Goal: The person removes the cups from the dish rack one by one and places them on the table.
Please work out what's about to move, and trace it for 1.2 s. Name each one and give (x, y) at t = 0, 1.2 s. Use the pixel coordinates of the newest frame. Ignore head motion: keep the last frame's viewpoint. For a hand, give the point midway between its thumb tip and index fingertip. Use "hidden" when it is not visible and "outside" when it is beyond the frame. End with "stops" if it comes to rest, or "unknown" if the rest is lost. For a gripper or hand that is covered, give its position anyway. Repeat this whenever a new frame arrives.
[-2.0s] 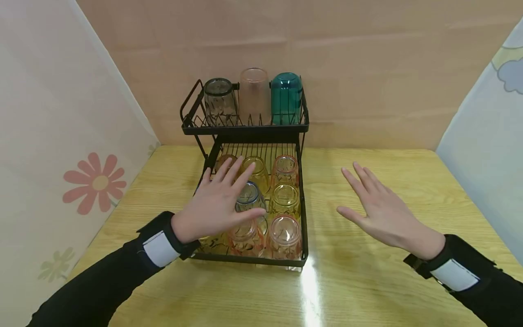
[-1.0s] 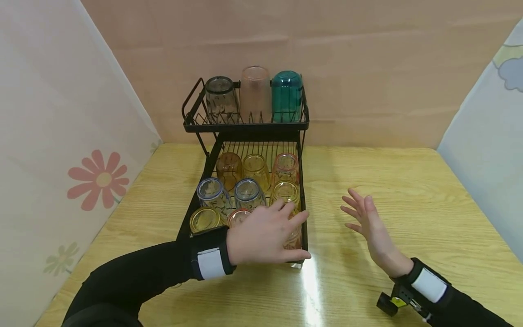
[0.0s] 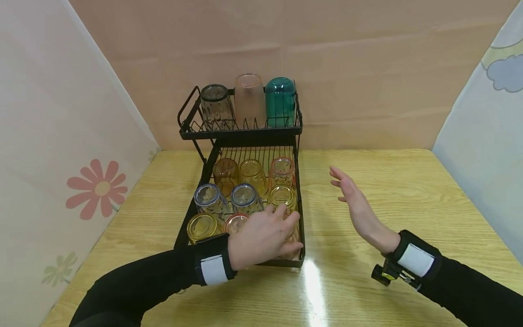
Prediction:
clear pink cup: (287, 240) (296, 179)
left hand: (300, 237) (290, 165)
right hand: (344, 174) (366, 145)

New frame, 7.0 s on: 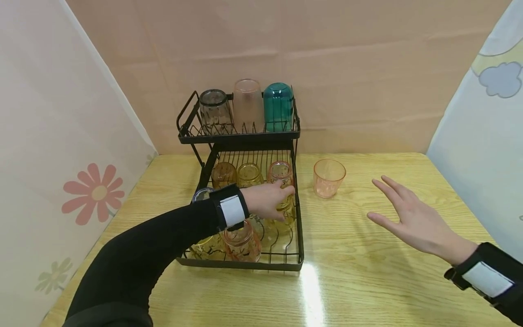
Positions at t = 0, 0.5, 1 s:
clear yellow cup: (283, 207) (275, 192) (270, 175)
left hand: (295, 208) (283, 189) (272, 168)
right hand: (380, 200) (361, 201) (339, 193)

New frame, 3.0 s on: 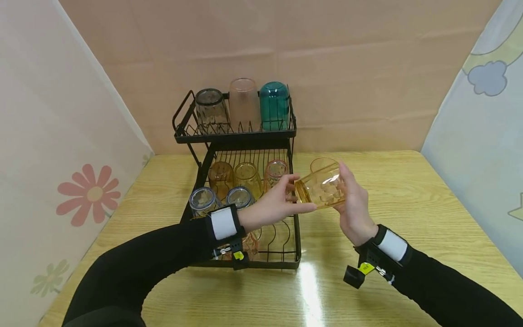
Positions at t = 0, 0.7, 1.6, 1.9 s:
clear yellow cup: (320, 188) (364, 210) (362, 183) (357, 180)
left hand: (312, 189) (281, 207) (285, 172) unknown
right hand: (342, 170) (379, 189) (367, 167) (361, 166)

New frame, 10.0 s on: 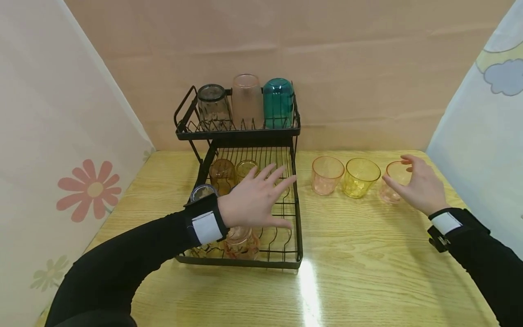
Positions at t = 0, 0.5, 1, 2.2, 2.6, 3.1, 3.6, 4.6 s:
clear pink cup: (240, 239) (240, 239) (240, 239) (240, 239) (240, 239) (240, 239) (242, 239) (231, 221)
left hand: (299, 201) (305, 186) (310, 181) (274, 185) (252, 208) (258, 243) (260, 244) (242, 213)
right hand: (403, 167) (401, 165) (402, 160) (342, 173) (319, 190) (294, 203) (279, 211) (266, 188)

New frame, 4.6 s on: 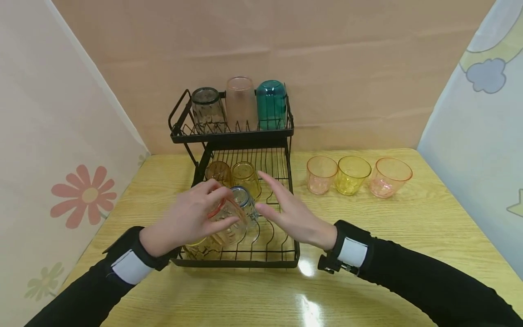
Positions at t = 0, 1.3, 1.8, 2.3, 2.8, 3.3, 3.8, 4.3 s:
clear pink cup: (227, 221) (245, 170) (249, 175) (289, 191) (337, 197) (381, 195) (422, 188) (431, 176)
left hand: (238, 213) (241, 162) (248, 165) (253, 192) (267, 201) (281, 201) (301, 194) (306, 190)
right hand: (262, 187) (264, 151) (273, 155) (303, 170) (348, 178) (386, 180) (426, 175) (439, 162)

